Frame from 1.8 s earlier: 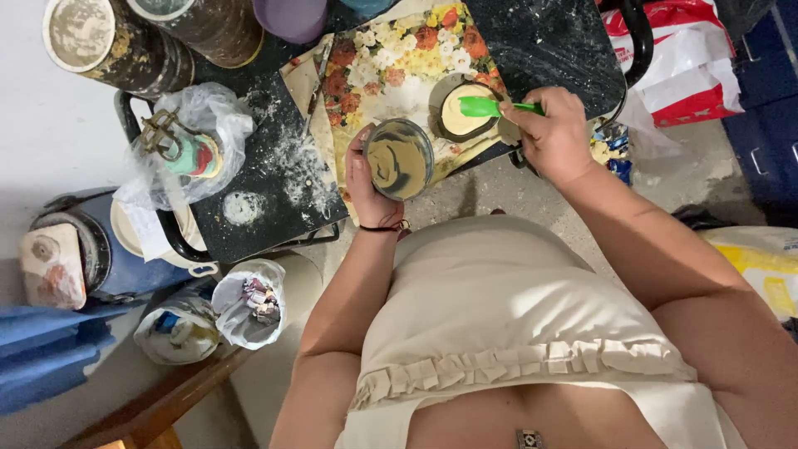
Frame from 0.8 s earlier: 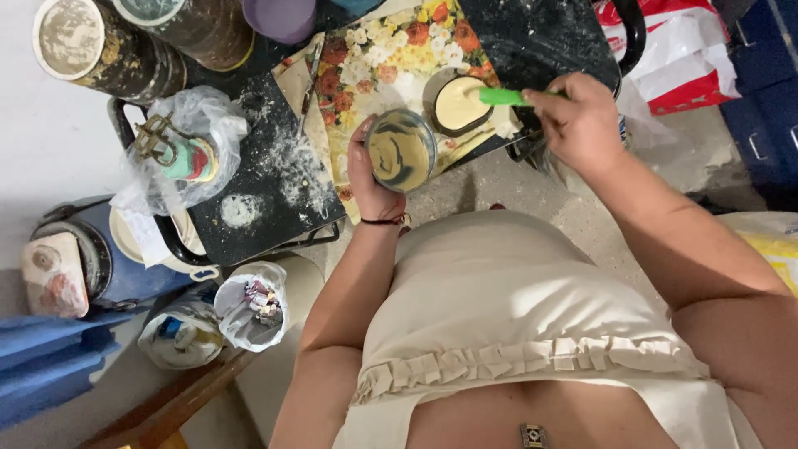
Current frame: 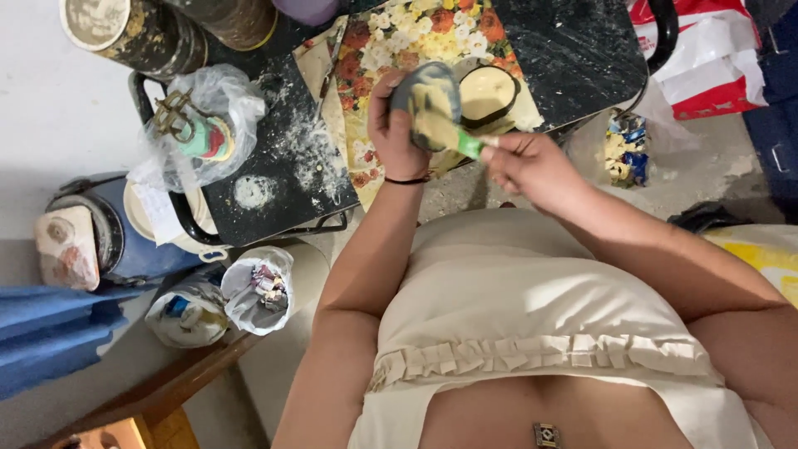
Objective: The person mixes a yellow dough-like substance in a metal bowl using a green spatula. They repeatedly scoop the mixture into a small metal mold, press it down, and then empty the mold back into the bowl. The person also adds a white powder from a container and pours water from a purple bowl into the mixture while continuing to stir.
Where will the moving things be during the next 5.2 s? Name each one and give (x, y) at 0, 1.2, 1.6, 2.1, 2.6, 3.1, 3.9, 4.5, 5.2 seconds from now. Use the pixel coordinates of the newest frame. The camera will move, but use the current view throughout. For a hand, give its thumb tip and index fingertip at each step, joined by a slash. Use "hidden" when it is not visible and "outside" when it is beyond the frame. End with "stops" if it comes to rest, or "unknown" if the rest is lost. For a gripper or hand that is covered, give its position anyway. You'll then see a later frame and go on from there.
small mixing bowl with yellow paste: (426, 106) (422, 119) (378, 138) (305, 184) (286, 176) (283, 165) stops
green spatula: (464, 142) (486, 101) (453, 119) (365, 150) (290, 151) (276, 162) stops
left hand: (404, 112)/(400, 79) (386, 110)/(406, 90) (339, 129)/(365, 112) (279, 184)/(284, 168) (282, 195)/(285, 182) (377, 232)/(380, 222) (785, 183)/(773, 180) outside outside
right hand: (484, 156)/(474, 156) (504, 111)/(498, 91) (485, 121)/(473, 114) (380, 150)/(380, 156) (290, 162)/(277, 151) (487, 184)/(487, 180) outside outside outside

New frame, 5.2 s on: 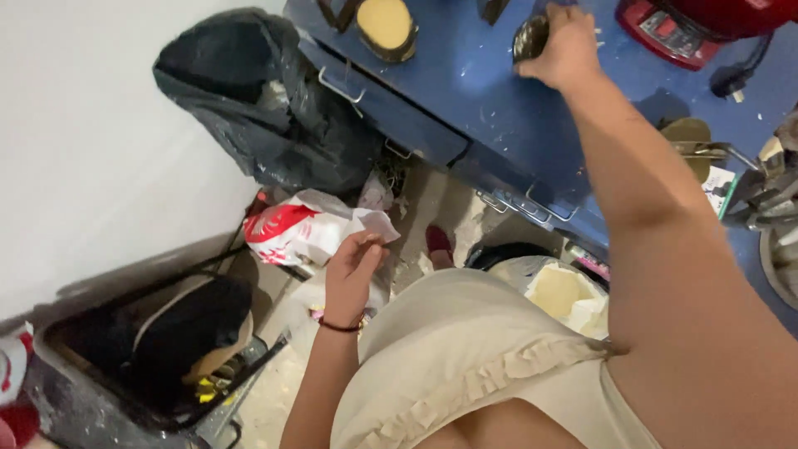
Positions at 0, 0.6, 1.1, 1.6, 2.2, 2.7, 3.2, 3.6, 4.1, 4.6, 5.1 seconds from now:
oval brass mold lid: (531, 40) (319, 301) (275, 349) outside outside outside outside outside outside outside outside
metal screw clamp frame: (493, 9) (493, 9) (493, 9) (344, 241) outside outside outside outside stops
left hand: (375, 248)/(375, 236) (340, 302)/(309, 268) (300, 348)/(278, 319) (192, 426)/(218, 373) outside outside outside outside outside outside outside
right hand: (517, 69)/(549, 3) (339, 275)/(326, 282) outside (410, 71)/(419, 73) outside outside outside outside outside outside outside

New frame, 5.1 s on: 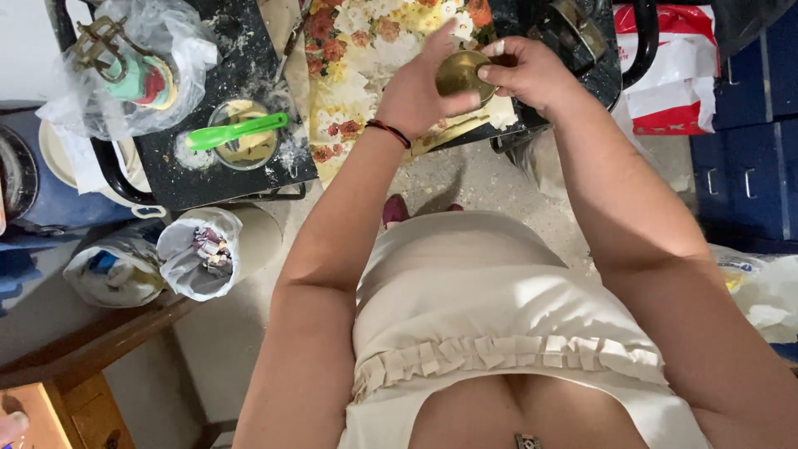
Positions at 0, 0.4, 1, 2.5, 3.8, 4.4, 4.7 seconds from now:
oval brass mold lid: (464, 76) (463, 79) (462, 77) (430, 111) (467, 95) (483, 96) (479, 96)
left hand: (476, 91)/(450, 23) (445, 78)/(418, 41) (448, 77)/(419, 40) (277, 144)/(230, 89) (480, 74)/(440, 95) (478, 144)/(500, 90) (439, 150)/(464, 124)
right hand: (480, 72)/(481, 59) (478, 72)/(480, 57) (480, 72)/(481, 54) (293, 163)/(260, 154) (535, 203)/(526, 145) (566, 202)/(563, 144) (543, 216)/(545, 159)

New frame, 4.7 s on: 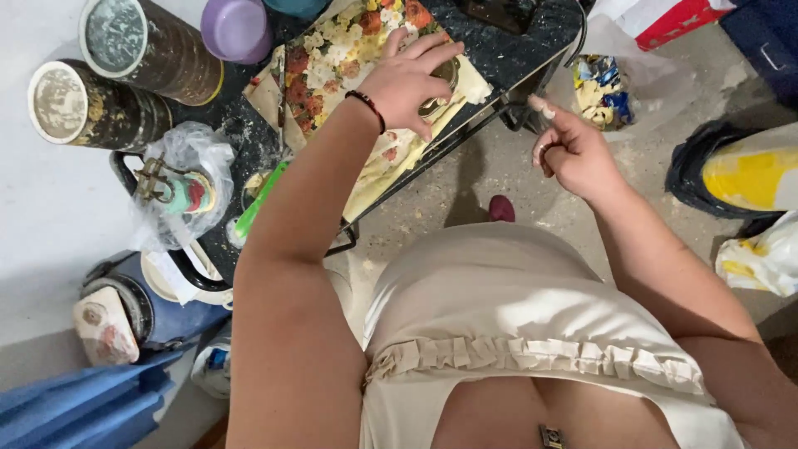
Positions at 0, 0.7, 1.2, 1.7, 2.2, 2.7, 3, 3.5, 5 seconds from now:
oval brass mold lid: (441, 77) (419, 88) (419, 88) (419, 88) (425, 82) (423, 78) (426, 84) (421, 89) (420, 90)
left hand: (429, 140)/(442, 108) (291, 217)/(270, 200) (285, 221)/(287, 229) (289, 223)/(286, 222) (401, 132)/(372, 119) (412, 93)/(386, 83) (411, 95)/(382, 86) (419, 138)/(360, 126) (308, 197)/(238, 177)
right hand: (553, 156)/(530, 102) (460, 161)/(423, 120) (444, 161)/(399, 127) (470, 132)/(427, 92) (437, 71)/(434, 55) (436, 77)/(433, 59) (433, 77)/(434, 59) (431, 81)/(396, 78) (321, 227)/(285, 205)

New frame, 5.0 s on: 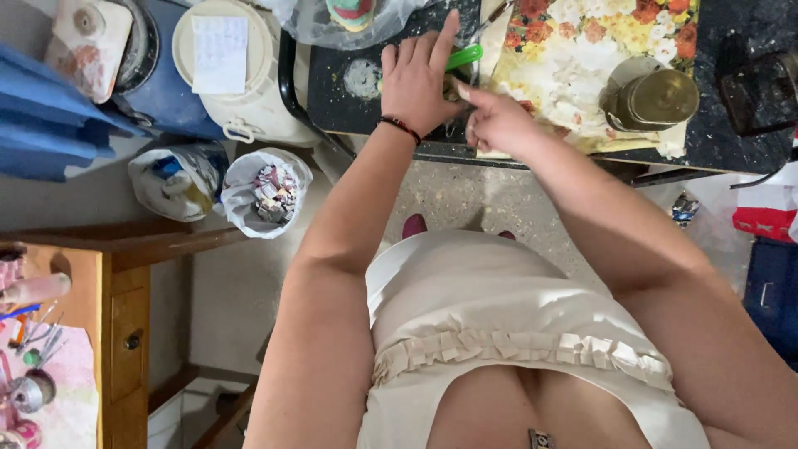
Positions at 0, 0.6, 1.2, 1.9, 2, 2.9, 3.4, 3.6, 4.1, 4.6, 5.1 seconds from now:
brass mold body filled with paste: (648, 106) (648, 106) (648, 106) (648, 106) (648, 106) (648, 106) (648, 106) (648, 106) (636, 111) (656, 98) (655, 87)
oval brass mold lid: (663, 97) (663, 97) (683, 105) (665, 97) (665, 97) (665, 97) (665, 97) (665, 97) (656, 100) (680, 86) (678, 75)
metal screw clamp frame: (758, 94) (758, 94) (758, 94) (758, 94) (758, 94) (758, 94) outside (740, 58) (610, 22) (676, 36) (672, 60)
left hand: (462, 98)/(453, 19) (624, 107)/(593, 71) (683, 143)/(693, 95) (556, 143)/(569, 116) (529, 131)/(537, 103) (433, 111)/(434, 112) (584, 123)/(595, 85) (689, 90)/(698, 2) (629, 42)/(599, 20) (666, 62)/(665, 54) (679, 90)/(663, 29)
right hand: (476, 135)/(458, 85) (624, 185)/(629, 134) (704, 252)/(722, 208) (680, 222)/(688, 172) (670, 214)/(675, 165) (706, 186)/(715, 144) outside (778, 79)/(777, 64) (650, 141)/(661, 50) (654, 133)/(739, 26) (651, 121)/(728, 12)

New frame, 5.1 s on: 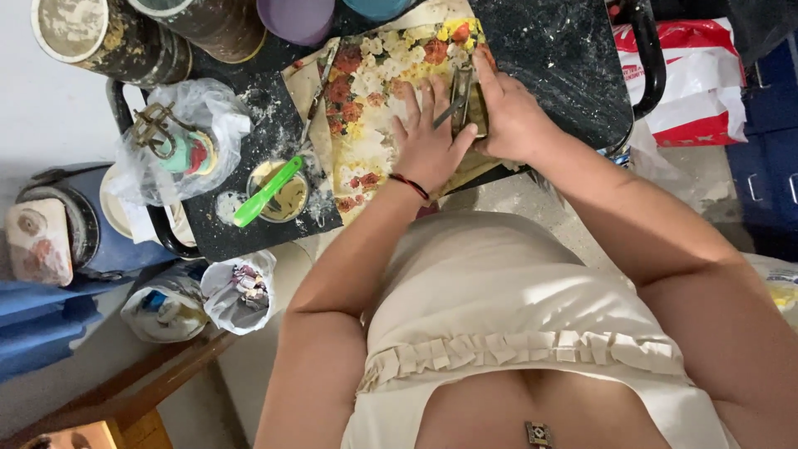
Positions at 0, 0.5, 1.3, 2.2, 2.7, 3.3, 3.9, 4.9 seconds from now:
oval brass mold lid: (473, 109) (456, 106) hidden (456, 111) (437, 110) (455, 113) stops
metal screw clamp frame: (460, 100) (455, 103) (440, 128) (452, 114) (439, 114) (452, 116) (454, 110) (451, 120)
left hand: (476, 124)/(440, 77) (453, 152)/(462, 75) (456, 151)/(454, 78) (455, 151)/(452, 64) (451, 148)/(454, 69) (453, 149)/(452, 71) (455, 158)/(457, 66) (393, 185)/(331, 126)
right hand: (478, 149)/(479, 48) (460, 146)/(490, 41) (417, 130)/(424, 120) (432, 74)/(450, 97) (450, 130)/(452, 115) (453, 83)/(421, 51) (468, 113)/(447, 73) (440, 89)/(403, 50)

